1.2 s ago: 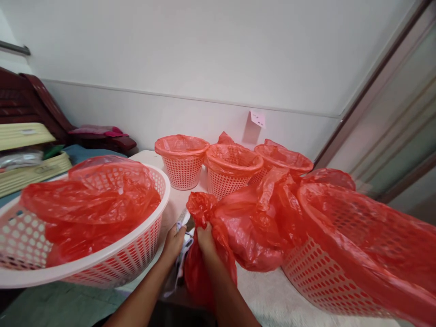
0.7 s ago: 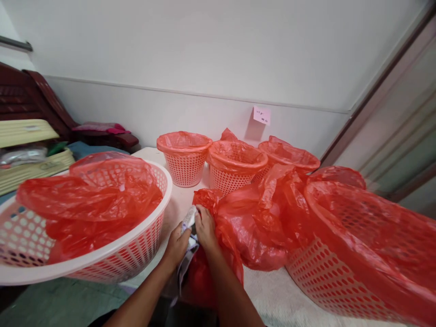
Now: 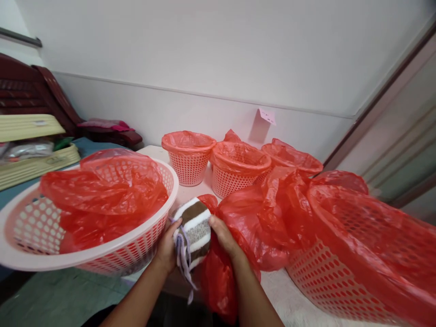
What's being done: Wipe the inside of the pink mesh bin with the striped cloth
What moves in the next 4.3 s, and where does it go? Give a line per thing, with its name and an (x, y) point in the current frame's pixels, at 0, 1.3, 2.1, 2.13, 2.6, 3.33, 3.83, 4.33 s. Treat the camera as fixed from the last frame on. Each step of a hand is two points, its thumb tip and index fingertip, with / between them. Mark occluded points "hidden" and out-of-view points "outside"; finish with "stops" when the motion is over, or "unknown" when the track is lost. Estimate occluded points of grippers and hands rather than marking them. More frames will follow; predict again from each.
striped cloth: (193, 233) (198, 235) (193, 228) (195, 227) (187, 218) (196, 224) (200, 226) (196, 223)
left hand: (186, 220)/(194, 218) (193, 225)/(199, 221) (183, 219)/(185, 217) (183, 219)/(185, 217) (186, 225)/(186, 222) (196, 242)/(193, 222) (191, 236)/(186, 226) (174, 266)/(176, 246)
right hand: (209, 217)/(197, 219) (214, 211)/(209, 217) unknown

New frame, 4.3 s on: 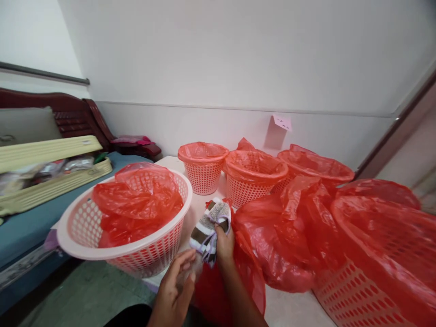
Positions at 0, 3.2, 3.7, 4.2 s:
striped cloth: (210, 232) hidden hidden (220, 255)
filled red bin liner: (138, 204) hidden (207, 203) (206, 207)

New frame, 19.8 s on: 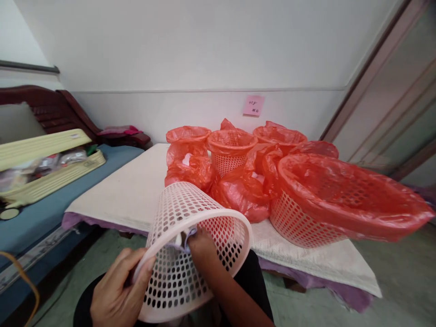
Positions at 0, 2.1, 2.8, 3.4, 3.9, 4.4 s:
striped cloth: (183, 239) hidden (184, 269) (199, 263) (215, 234) (187, 247)
pale pink mesh bin: (191, 247) (197, 243) (195, 241) (194, 244) (201, 248) (202, 249)
left hand: (150, 259)/(149, 252) (158, 256)/(158, 246) (148, 251)/(149, 241) (150, 264)/(152, 245) (155, 263)/(158, 246) (156, 266)/(160, 245)

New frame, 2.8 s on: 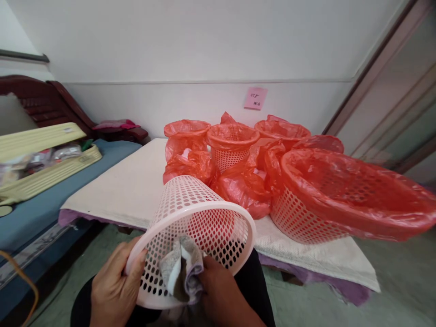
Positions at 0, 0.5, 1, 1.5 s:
striped cloth: (182, 269) (197, 263) (214, 233) (185, 245)
pale pink mesh bin: (194, 241) (193, 244) (200, 248) (201, 249)
left hand: (143, 252)/(144, 241) (146, 266)/(148, 246) (151, 265)/(155, 247) (152, 268)/(157, 246)
right hand: (202, 290)/(186, 278) (202, 248)/(197, 246) (211, 220)/(211, 210) (184, 256)/(177, 244)

